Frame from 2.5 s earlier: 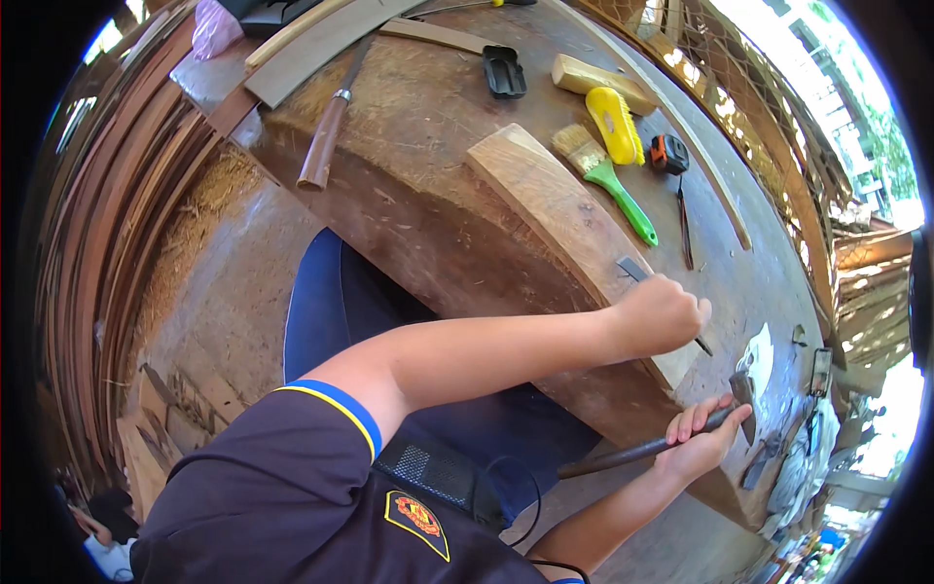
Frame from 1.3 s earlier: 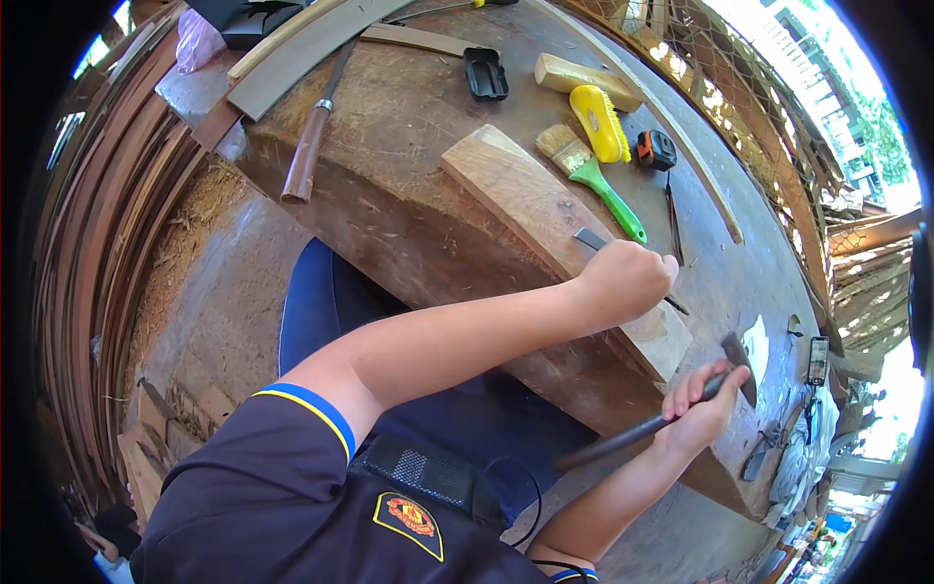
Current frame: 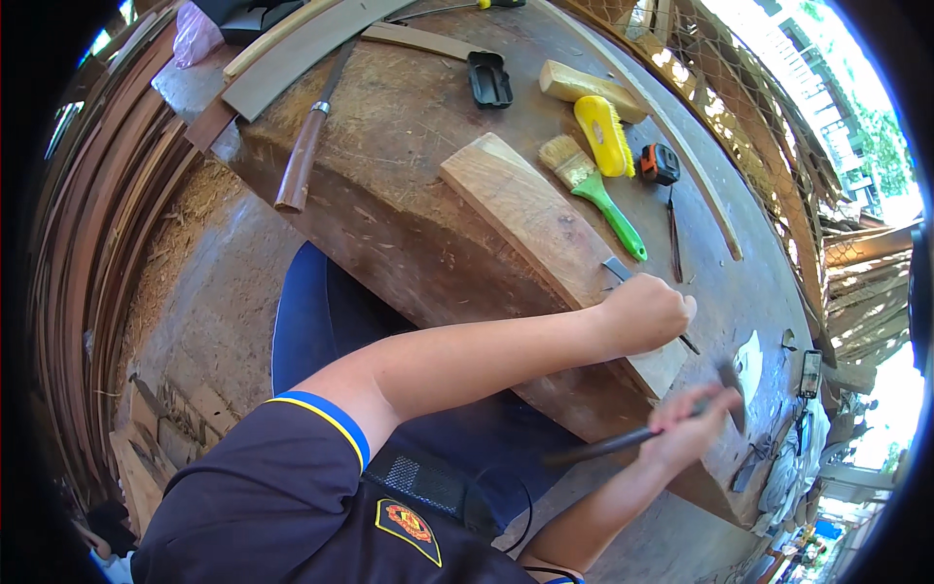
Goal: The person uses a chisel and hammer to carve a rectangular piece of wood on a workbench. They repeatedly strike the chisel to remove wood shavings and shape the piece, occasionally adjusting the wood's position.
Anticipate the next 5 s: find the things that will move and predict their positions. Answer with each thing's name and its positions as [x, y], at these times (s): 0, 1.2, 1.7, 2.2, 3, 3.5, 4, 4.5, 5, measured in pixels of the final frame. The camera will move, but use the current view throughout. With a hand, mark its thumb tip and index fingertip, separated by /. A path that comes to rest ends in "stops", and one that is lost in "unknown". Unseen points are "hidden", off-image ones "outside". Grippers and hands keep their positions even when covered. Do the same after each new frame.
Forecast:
flat metal chisel: [651, 305] [604, 241] [593, 290] [590, 285] [583, 268] [556, 242] [527, 237] [599, 285] [603, 289]
hammer with dark handle: [664, 426] [648, 383] [648, 400] [635, 427] [616, 411] [593, 377] [644, 343] [673, 366] [638, 428]
left hand: [665, 315]/[662, 311] [629, 259]/[623, 256] [620, 307]/[614, 303] [618, 298]/[611, 293] [605, 277]/[597, 275] [578, 257]/[572, 253] [553, 242]/[551, 242] [628, 306]/[614, 296] [633, 313]/[631, 309]
right hand: [742, 401]/[706, 389] [717, 334]/[677, 333] [706, 349]/[675, 352] [717, 398]/[672, 382] [698, 359]/[655, 356] [658, 313]/[613, 325] [703, 296]/[666, 296] [731, 329]/[686, 322] [697, 378]/[665, 389]

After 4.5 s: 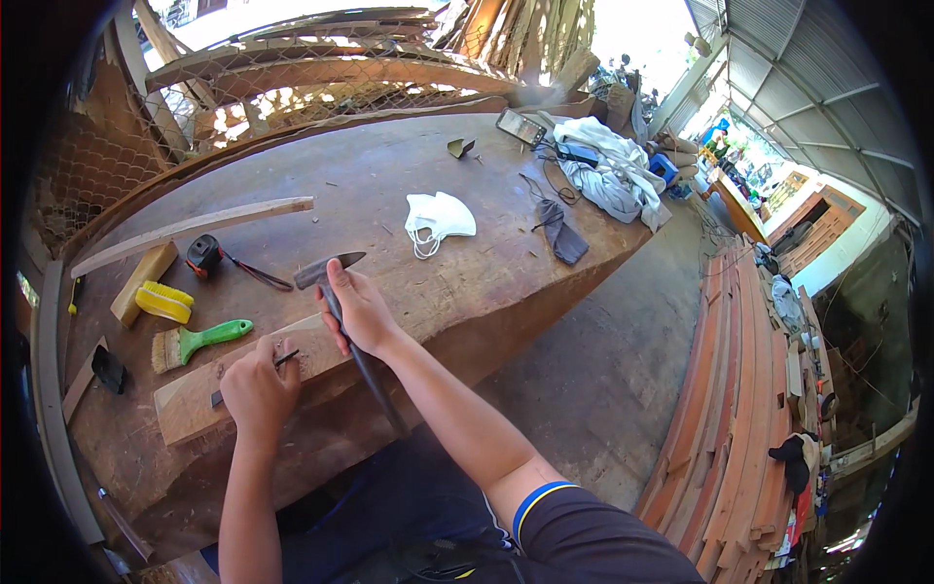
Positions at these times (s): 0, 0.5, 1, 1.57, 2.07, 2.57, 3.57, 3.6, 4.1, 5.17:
flat metal chisel: [255, 377] [268, 368] [299, 365] [286, 373] [274, 371] [258, 391] [234, 407] [233, 408] [231, 400] [205, 420]
hammer with dark handle: [350, 333] [389, 396] [427, 406] [405, 421] [381, 435] [375, 431] [349, 435] [349, 428] [338, 464] [312, 484]
left hand: [285, 354]/[272, 365] [295, 351]/[293, 349] [329, 354]/[318, 356] [315, 360]/[308, 362] [303, 357]/[294, 360] [279, 372]/[280, 370] [253, 385]/[252, 386] [253, 385]/[252, 387] [257, 386]/[251, 383] [230, 406]/[221, 405]
right hand: [333, 259]/[321, 299] [359, 319]/[365, 352] [400, 327]/[402, 336] [388, 339]/[391, 359] [346, 353]/[357, 375] [361, 352]/[362, 362] [329, 364]/[332, 375] [322, 365]/[326, 377] [291, 385]/[304, 395] [263, 415]/[278, 433]

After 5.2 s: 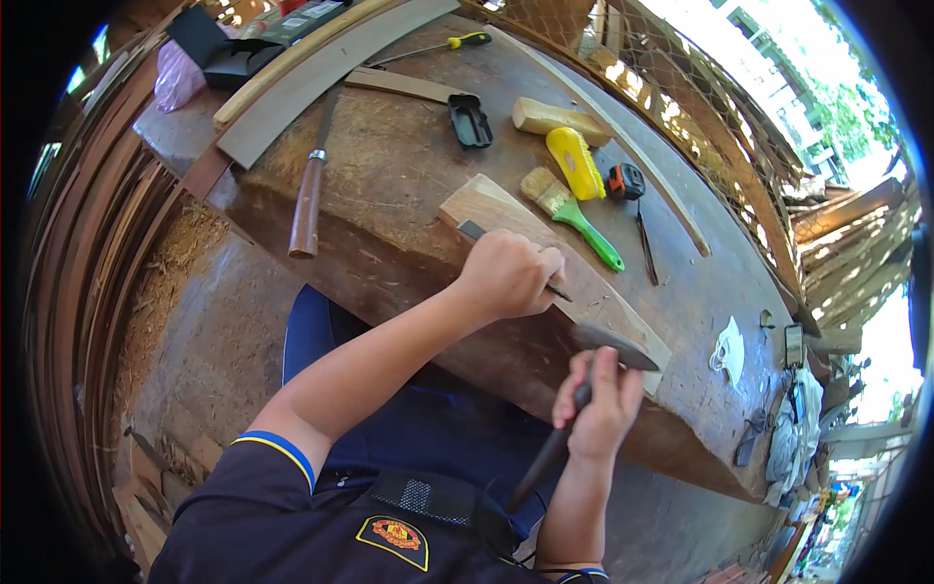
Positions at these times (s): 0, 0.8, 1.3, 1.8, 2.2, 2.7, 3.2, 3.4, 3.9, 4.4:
flat metal chisel: [514, 263] [581, 319] [561, 298] [537, 277] [532, 269] [506, 248] [518, 183] [510, 202] [483, 247] [589, 328]
hammer with dark handle: [571, 416] [610, 422] [622, 424] [590, 402] [596, 406] [551, 369] [584, 363] [595, 361] [620, 355] [625, 354]
left hand: [546, 286]/[546, 278] [603, 341]/[603, 336] [582, 322]/[587, 316] [566, 297]/[566, 295] [554, 286]/[559, 285] [540, 274]/[543, 270] [544, 205]/[535, 201] [533, 220]/[526, 215] [535, 261]/[524, 255] [625, 365]/[611, 341]
right hand: [614, 347]/[595, 364] [668, 425]/[659, 387] [678, 427]/[658, 384] [658, 386]/[630, 350] [652, 391]/[629, 347] [620, 329]/[587, 304] [687, 283]/[642, 297] [688, 286]/[644, 303] [671, 294]/[647, 278] [683, 298]/[656, 277]

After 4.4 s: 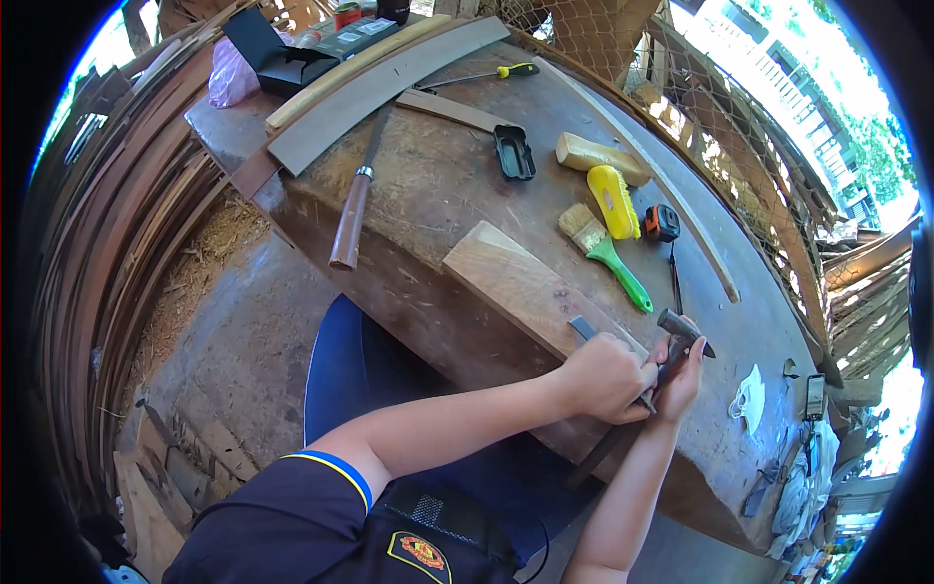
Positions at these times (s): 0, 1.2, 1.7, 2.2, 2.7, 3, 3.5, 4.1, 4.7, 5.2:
flat metal chisel: [611, 365] [530, 297] [506, 277] [520, 281] [519, 285] [610, 370] [619, 380] [623, 368] [594, 361] [599, 368]
hammer with dark handle: [645, 393] [641, 402] [644, 399] [645, 399] [648, 399] [653, 412] [653, 408] [644, 402] [634, 391] [630, 392]
left hand: [643, 404]/[632, 379] [576, 334]/[561, 318] [546, 286]/[549, 278] [572, 300]/[547, 306] [562, 312]/[548, 313] [622, 395]/[607, 386] [625, 403]/[615, 396] [639, 390]/[630, 385] [623, 365]/[612, 366] [614, 377]/[619, 378]

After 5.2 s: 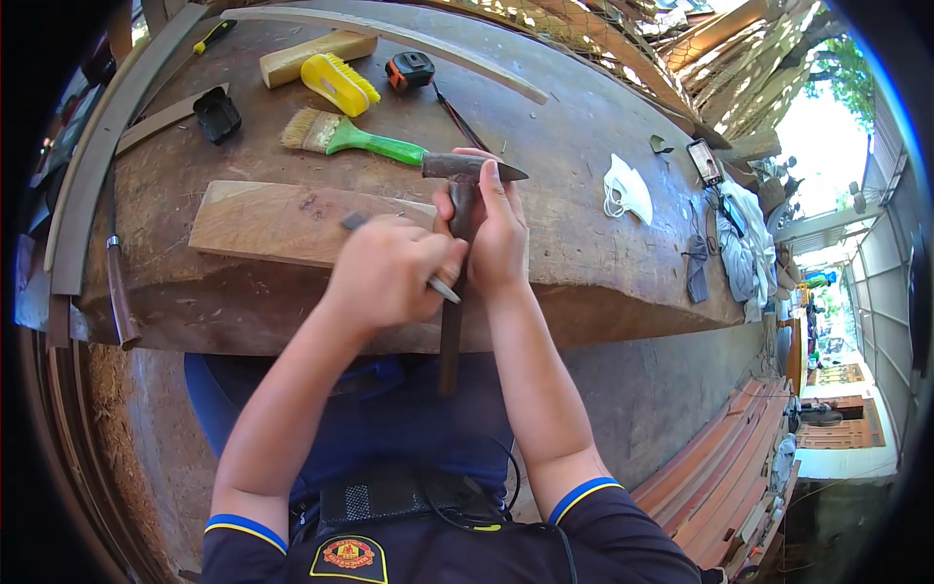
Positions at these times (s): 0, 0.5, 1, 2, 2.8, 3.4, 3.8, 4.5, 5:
flat metal chisel: [400, 258] [391, 263] [360, 237] [381, 214] [338, 171] [301, 198] [309, 228] [336, 224] [314, 197]
hammer with dark handle: [457, 260] [454, 255] [454, 259] [467, 268] [477, 258] [481, 257] [484, 257] [456, 254] [457, 255]
left hand: [424, 256]/[431, 255] [428, 257]/[417, 263] [408, 224]/[386, 238] [410, 232]/[397, 232] [368, 164]/[352, 176] [344, 204]/[335, 208] [355, 227]/[337, 234] [384, 236]/[365, 243] [347, 198]/[346, 192]
right hand: [498, 158]/[458, 153] [495, 160]/[457, 152] [498, 160]/[456, 153] [514, 162]/[472, 150] [513, 158]/[470, 146] [512, 157]/[470, 143] [513, 154]/[470, 142] [480, 150]/[439, 141] [478, 151]/[440, 143]

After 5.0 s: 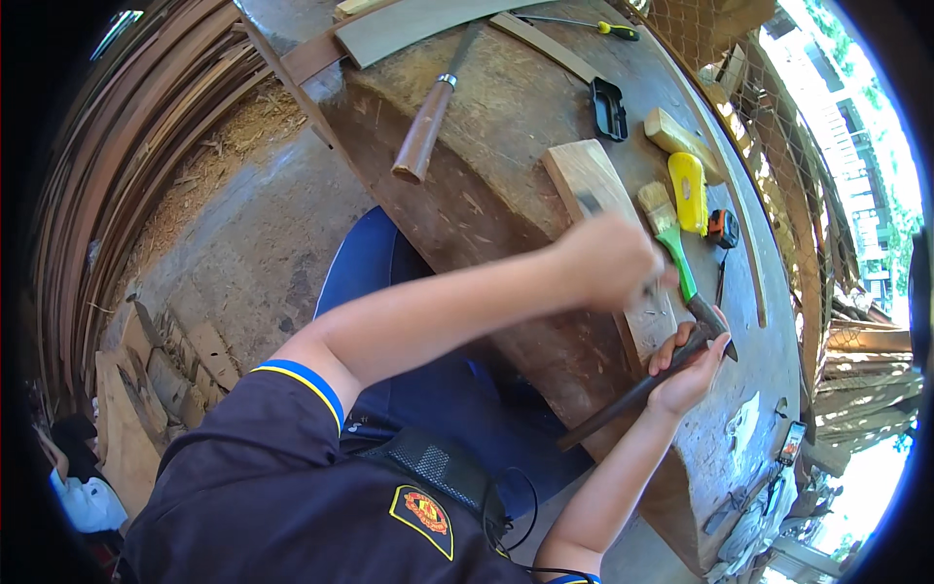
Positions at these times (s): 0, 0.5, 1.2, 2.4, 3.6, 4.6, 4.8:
flat metal chisel: [620, 248] [632, 264] [627, 217] [626, 230] [582, 185] [634, 331] [707, 358]
hammer with dark handle: [660, 378] [659, 377] [646, 360] [649, 371] [665, 345] [705, 305] [705, 305]
rectangular wooden block: [616, 248] [616, 248] [616, 248] [616, 248] [603, 264] [589, 255] [589, 255]
left hand: [642, 277]/[641, 270] [649, 289]/[642, 279] [661, 252]/[645, 242] [650, 267]/[648, 264] [620, 208]/[598, 203] [609, 378]/[705, 314] [615, 544]/[638, 512]
right hand: [732, 338]/[713, 306] [731, 341]/[712, 307] [717, 331]/[703, 306] [726, 340]/[710, 312] [693, 278]/[699, 264] [666, 325]/[640, 319] [752, 365]/[730, 360]

